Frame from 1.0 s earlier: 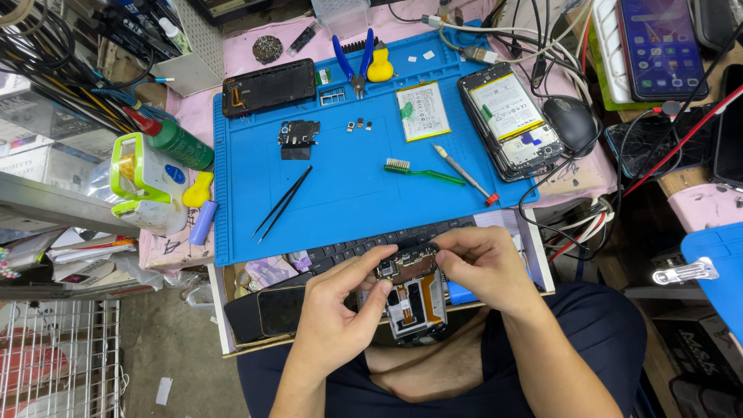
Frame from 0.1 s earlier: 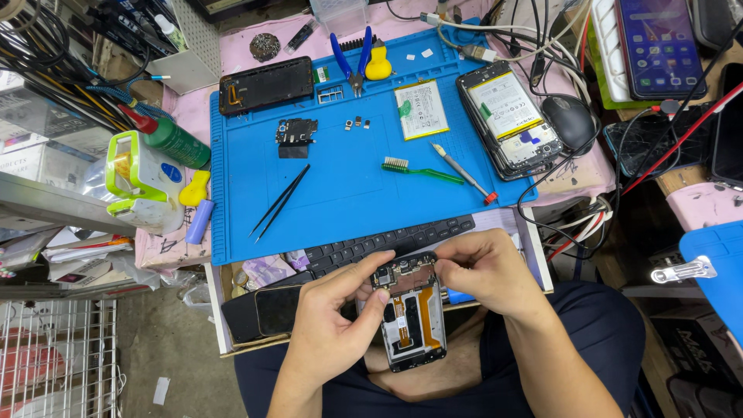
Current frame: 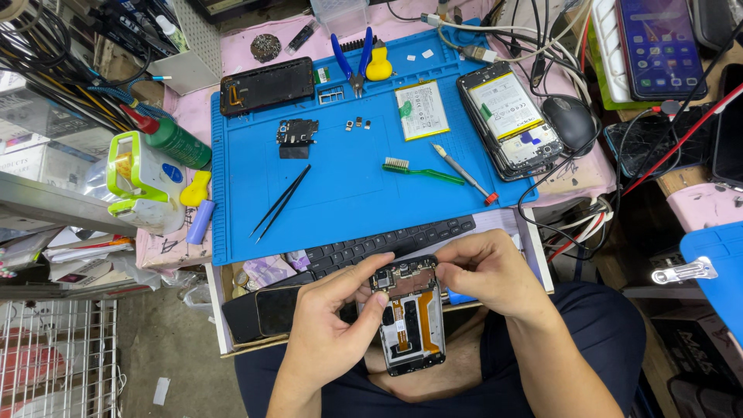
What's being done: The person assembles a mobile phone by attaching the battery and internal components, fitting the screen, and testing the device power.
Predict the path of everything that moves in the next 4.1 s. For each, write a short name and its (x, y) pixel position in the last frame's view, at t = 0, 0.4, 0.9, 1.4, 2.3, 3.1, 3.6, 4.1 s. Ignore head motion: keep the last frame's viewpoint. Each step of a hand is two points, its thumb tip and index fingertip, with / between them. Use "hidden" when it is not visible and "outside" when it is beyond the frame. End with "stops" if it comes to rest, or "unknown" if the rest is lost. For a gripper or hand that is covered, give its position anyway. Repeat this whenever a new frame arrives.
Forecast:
left hand: (383, 297)/(387, 254) (384, 298)/(388, 255) (409, 273)/(402, 251) (414, 267)/(406, 249) (419, 278)/(414, 258) (421, 284)/(410, 269) (424, 299)/(419, 276) (422, 301)/(420, 281)
right hand: (442, 272)/(432, 266) (444, 276)/(432, 270) (433, 276)/(419, 268) (434, 269)/(422, 262) (442, 276)/(427, 261) (439, 288)/(436, 281) (445, 296)/(440, 289) (442, 301)/(445, 293)

